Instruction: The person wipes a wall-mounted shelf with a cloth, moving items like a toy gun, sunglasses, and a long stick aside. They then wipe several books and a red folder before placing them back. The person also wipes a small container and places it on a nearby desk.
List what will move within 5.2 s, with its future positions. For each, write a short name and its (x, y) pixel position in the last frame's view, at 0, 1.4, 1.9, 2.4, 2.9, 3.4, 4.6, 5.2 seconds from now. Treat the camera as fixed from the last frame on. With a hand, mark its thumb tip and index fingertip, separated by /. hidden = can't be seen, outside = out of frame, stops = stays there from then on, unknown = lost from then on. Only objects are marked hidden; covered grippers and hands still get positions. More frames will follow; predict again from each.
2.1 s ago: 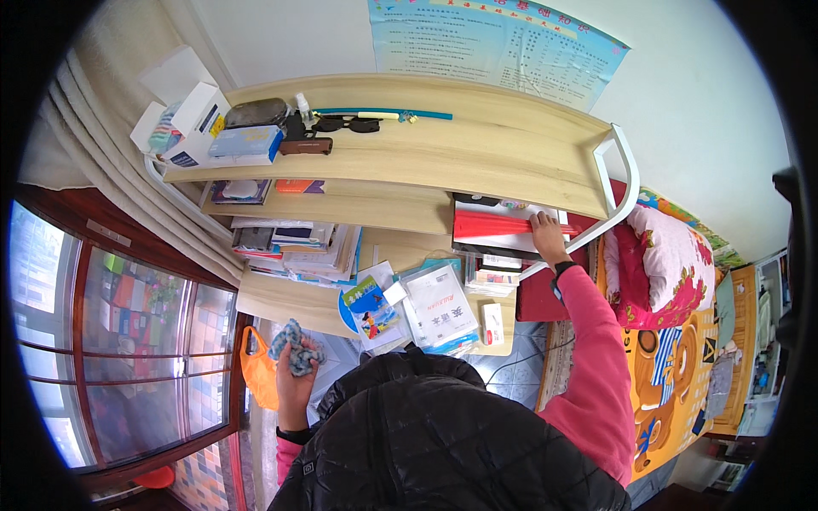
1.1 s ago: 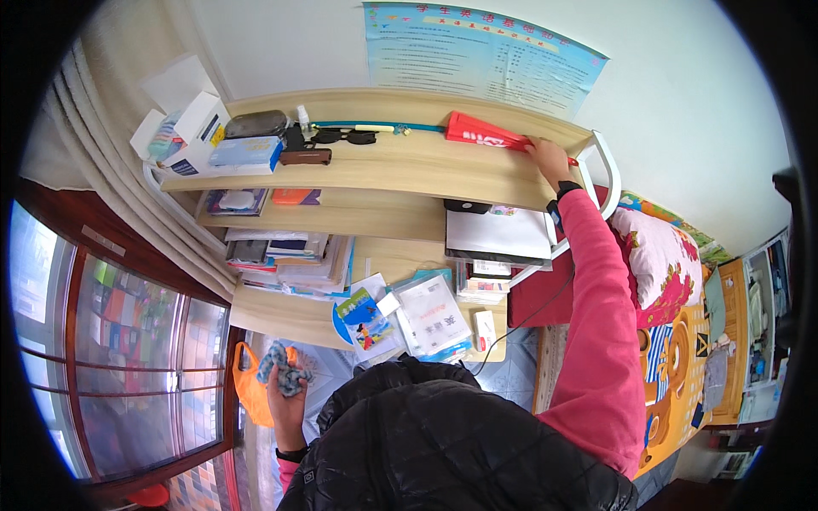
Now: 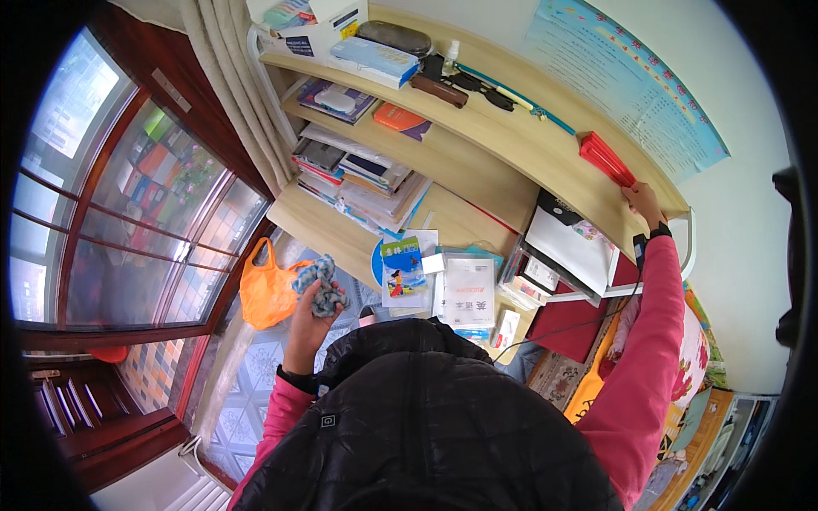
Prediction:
blue and white striped cloth: (321, 286) (635, 241) (641, 256) (636, 253) (632, 245) (630, 241) (602, 182) (602, 182)
small white and blue container: (335, 100) (335, 100) (329, 95) (316, 98) (441, 99) (516, 134) (508, 87) (482, 70)
left hand: (317, 282)/(326, 277) (342, 198)/(349, 200) (354, 98)/(320, 104) (343, 97)/(298, 102) (456, 134)/(425, 80) (491, 128)/(529, 122) (425, 196)/(442, 162) (299, 230)/(306, 204)
right hand: (624, 188)/(630, 200) (620, 222)/(625, 209) (627, 234)/(631, 220) (624, 236)/(629, 224) (614, 225)/(621, 212) (609, 217)/(613, 205) (510, 114)/(527, 71) (504, 79)/(496, 63)

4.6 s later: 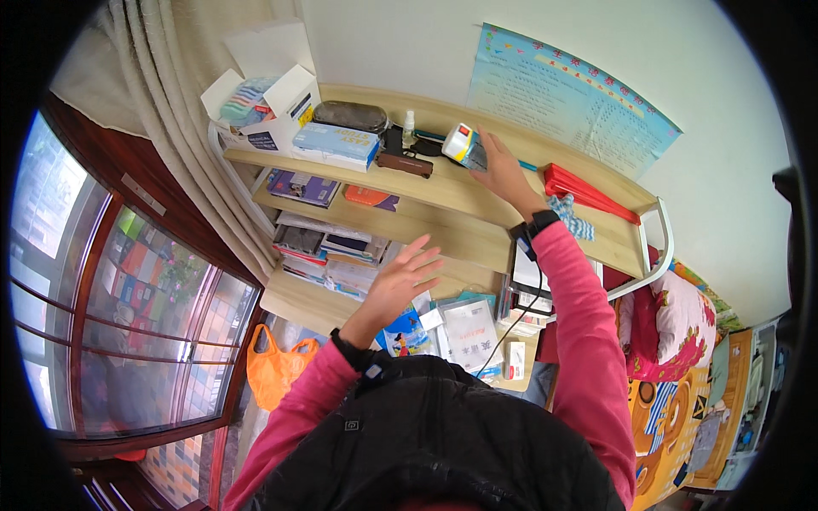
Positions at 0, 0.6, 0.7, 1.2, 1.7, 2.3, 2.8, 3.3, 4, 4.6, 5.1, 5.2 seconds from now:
blue and white striped cloth: (570, 217) (570, 217) (570, 217) (570, 217) (570, 217) (556, 211) (500, 209) (547, 221) (512, 181) (510, 199) (513, 212) (513, 219)
small white and blue container: (468, 148) (439, 133) (435, 134) (438, 137) (441, 135) stops
left hand: (417, 275)/(424, 237) (305, 325)/(304, 298) (301, 325)/(299, 298) (309, 319)/(310, 292) (312, 323)/(313, 296) (294, 338)/(294, 315) (353, 297)/(362, 274) (321, 318)/(326, 295) (319, 317)/(323, 295) (364, 301)/(374, 282) (346, 310)/(354, 291) (346, 303)/(355, 285)
right hand: (474, 171)/(481, 126) (461, 135)/(450, 121) (457, 139)/(446, 125) (456, 148)/(450, 132) (458, 142)/(457, 128) (555, 208)/(563, 194) (490, 232)/(490, 212) (536, 230)/(541, 220) (503, 192)/(496, 176) (503, 209)/(499, 187) (509, 224)/(503, 196) (509, 233)/(503, 204)

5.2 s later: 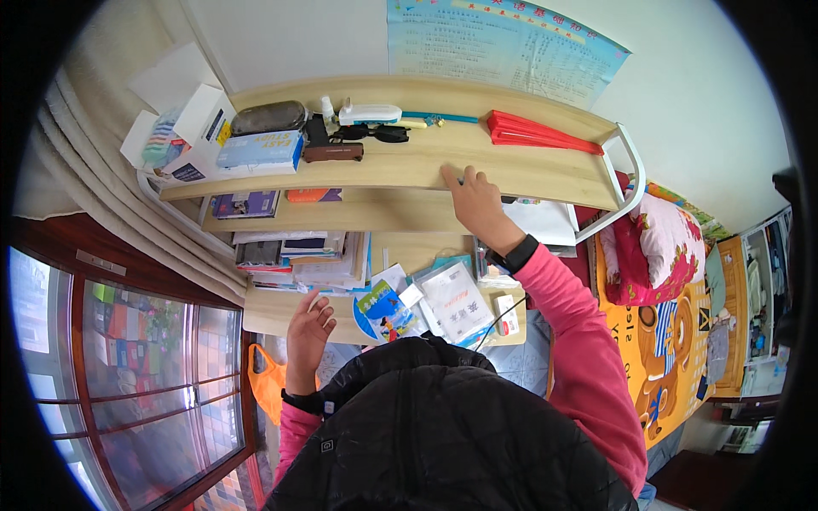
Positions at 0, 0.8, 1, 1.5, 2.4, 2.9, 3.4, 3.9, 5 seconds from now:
blue and white striped cloth: (460, 181) (451, 154) (468, 178) (549, 287) (576, 378) (458, 161) (595, 176) (445, 183) (487, 340)
left hand: (312, 312)/(316, 290) (339, 294)/(342, 271) (313, 314)/(314, 292) (349, 289)/(357, 270) (385, 293)/(393, 277) (349, 311)/(354, 288) (326, 333)/(327, 313) (319, 323)/(320, 306) (254, 201)/(249, 203)
right hand: (463, 194)/(449, 166) (437, 136)/(449, 133) (451, 158)/(456, 158) (540, 257)/(536, 262) (577, 372)/(584, 373) (426, 178)/(425, 162) (591, 184)/(589, 171) (448, 205)/(432, 187) (492, 332)/(485, 319)

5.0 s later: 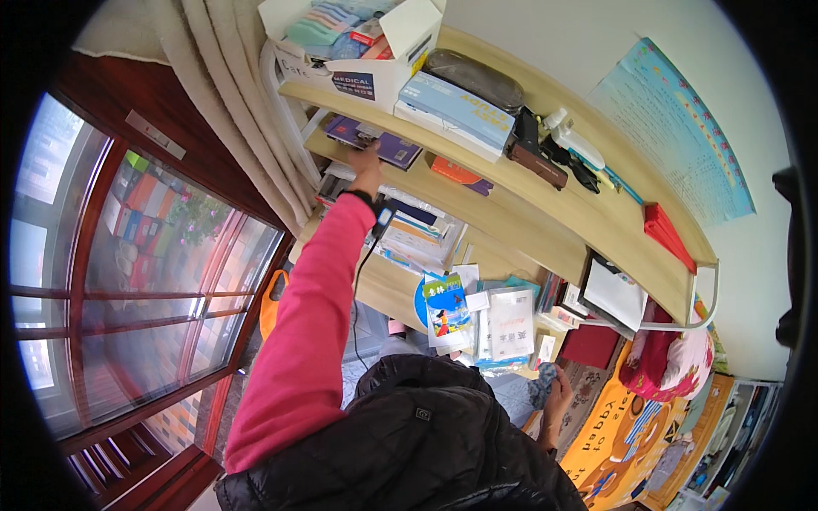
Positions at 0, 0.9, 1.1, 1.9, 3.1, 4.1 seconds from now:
blue and white striped cloth: (546, 383) (544, 355) (601, 321) (596, 286) (590, 361) (566, 361)
stack of books with purple and illustrated covers: (374, 141) (546, 348) (564, 360) (552, 343) (550, 365) (558, 348)
left hand: (378, 142)/(368, 140) (520, 359)/(526, 330) (544, 366)/(552, 337) (532, 345)/(532, 328) (547, 317)/(539, 299) (535, 341)/(537, 323)
right hand: (556, 380)/(554, 365) (536, 377)/(536, 369) (594, 340)/(600, 330) (584, 304)/(593, 296) (577, 373)/(576, 352) (567, 379)/(577, 365)

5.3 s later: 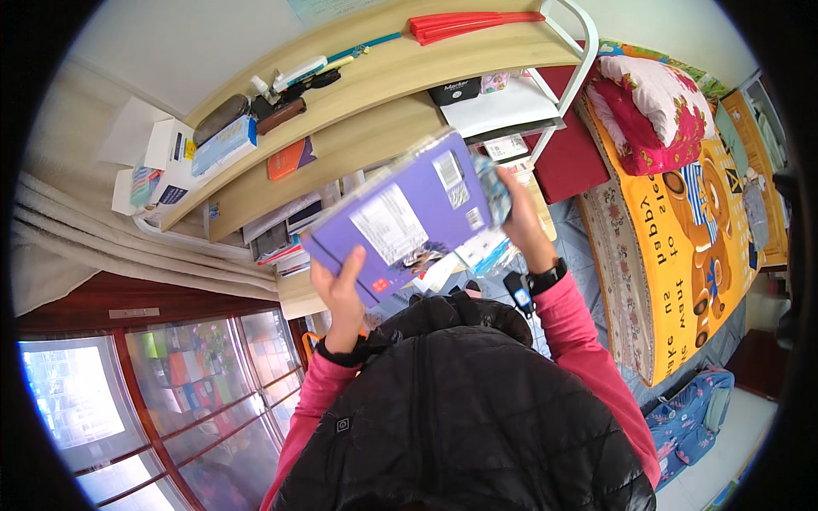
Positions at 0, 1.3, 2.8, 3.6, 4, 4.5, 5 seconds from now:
blue and white striped cloth: (493, 189) (454, 238) hidden (328, 215) (478, 106) (396, 196) (432, 173)
stack of books with purple and illustrated covers: (397, 217) (392, 176) (430, 225) (410, 201) (384, 209) (370, 208) (426, 222)
left hand: (357, 247)/(349, 227) (356, 228)/(338, 199) (367, 222)/(378, 220) (364, 231)/(351, 217) (344, 235)/(337, 222) (323, 246)/(327, 232) (377, 240)/(373, 232)
right hand: (502, 166)/(480, 165) (451, 186)/(439, 181) (422, 215)/(428, 206) (356, 233)/(321, 216) (454, 152)/(452, 120) (400, 233)/(379, 213) (510, 178)/(473, 182)

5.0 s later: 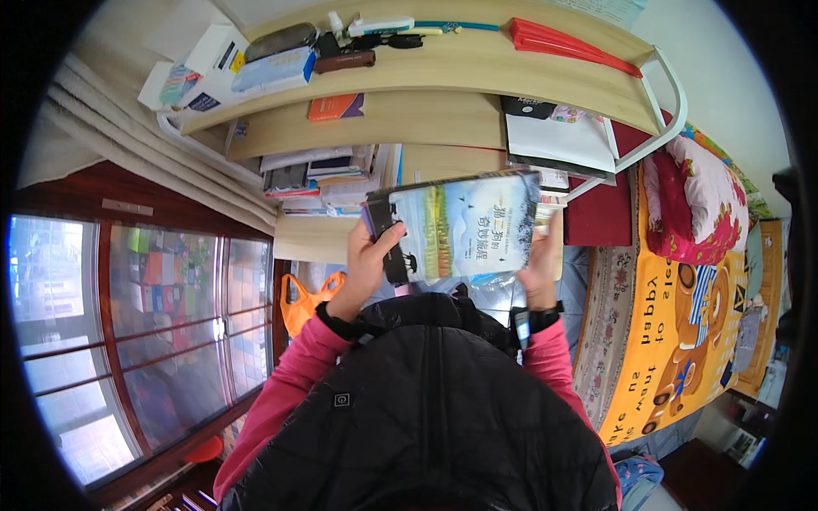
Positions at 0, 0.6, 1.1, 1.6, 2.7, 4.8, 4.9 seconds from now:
blue and white striped cloth: (482, 186) (560, 183) (533, 257) (488, 280) (494, 261) (507, 223) (510, 220)
stack of books with purple and illustrated covers: (452, 227) (458, 245) (427, 229) (422, 221) (457, 239) (452, 223) (452, 218)
left hand: (399, 227)/(397, 217) (416, 283)/(416, 254) (375, 271)/(366, 245) (368, 224)/(375, 218) (392, 279)/(388, 244) (398, 224)/(419, 196) (406, 248)/(418, 204)
right hand: (549, 217)/(513, 205) (566, 210)/(569, 173) (532, 241)/(539, 219) (491, 231)/(493, 217) (507, 227)/(524, 200) (483, 193)/(494, 187) (491, 189)/(504, 183)

